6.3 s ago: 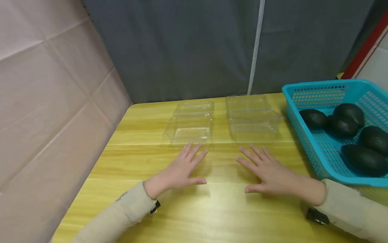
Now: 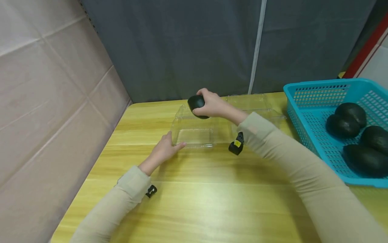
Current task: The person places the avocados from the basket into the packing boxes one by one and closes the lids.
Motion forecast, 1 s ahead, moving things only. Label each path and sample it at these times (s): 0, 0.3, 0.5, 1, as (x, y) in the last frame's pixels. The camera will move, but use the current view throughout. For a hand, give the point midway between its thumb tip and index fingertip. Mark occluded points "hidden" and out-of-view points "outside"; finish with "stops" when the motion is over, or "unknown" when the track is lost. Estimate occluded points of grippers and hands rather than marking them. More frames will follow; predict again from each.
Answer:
dark green avocado: (199, 106) (186, 126) (185, 133) (184, 135)
right hand: (195, 102) (183, 122) (181, 131) (179, 132)

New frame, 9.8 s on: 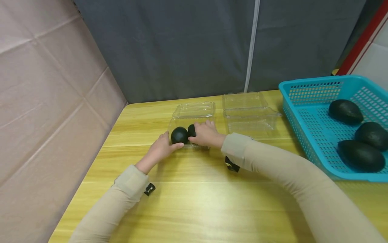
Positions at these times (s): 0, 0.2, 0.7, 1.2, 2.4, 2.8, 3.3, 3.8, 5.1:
right hand: (191, 132) (192, 126) (203, 111) (208, 108) (209, 107) (210, 107) (210, 108) stops

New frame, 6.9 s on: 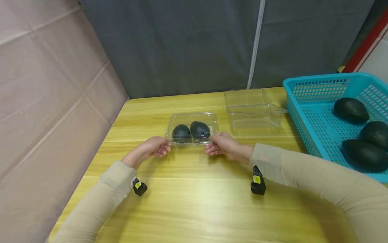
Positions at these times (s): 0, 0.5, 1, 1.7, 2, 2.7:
clear plastic clamshell box: (192, 129) (192, 129) (193, 128) (191, 118) (190, 109) (190, 99)
clear plastic clamshell box: (253, 113) (253, 113) (253, 113) (251, 114) (249, 115) (244, 123)
dark green avocado: (181, 134) (181, 134) (185, 134) (181, 121) (181, 112) (181, 103)
dark green avocado: (200, 131) (200, 131) (201, 130) (198, 119) (198, 110) (197, 101)
left hand: (168, 145) (165, 139) (192, 137) (196, 124) (197, 114) (196, 104)
right hand: (209, 143) (213, 149) (241, 115) (256, 126) (254, 133) (249, 145)

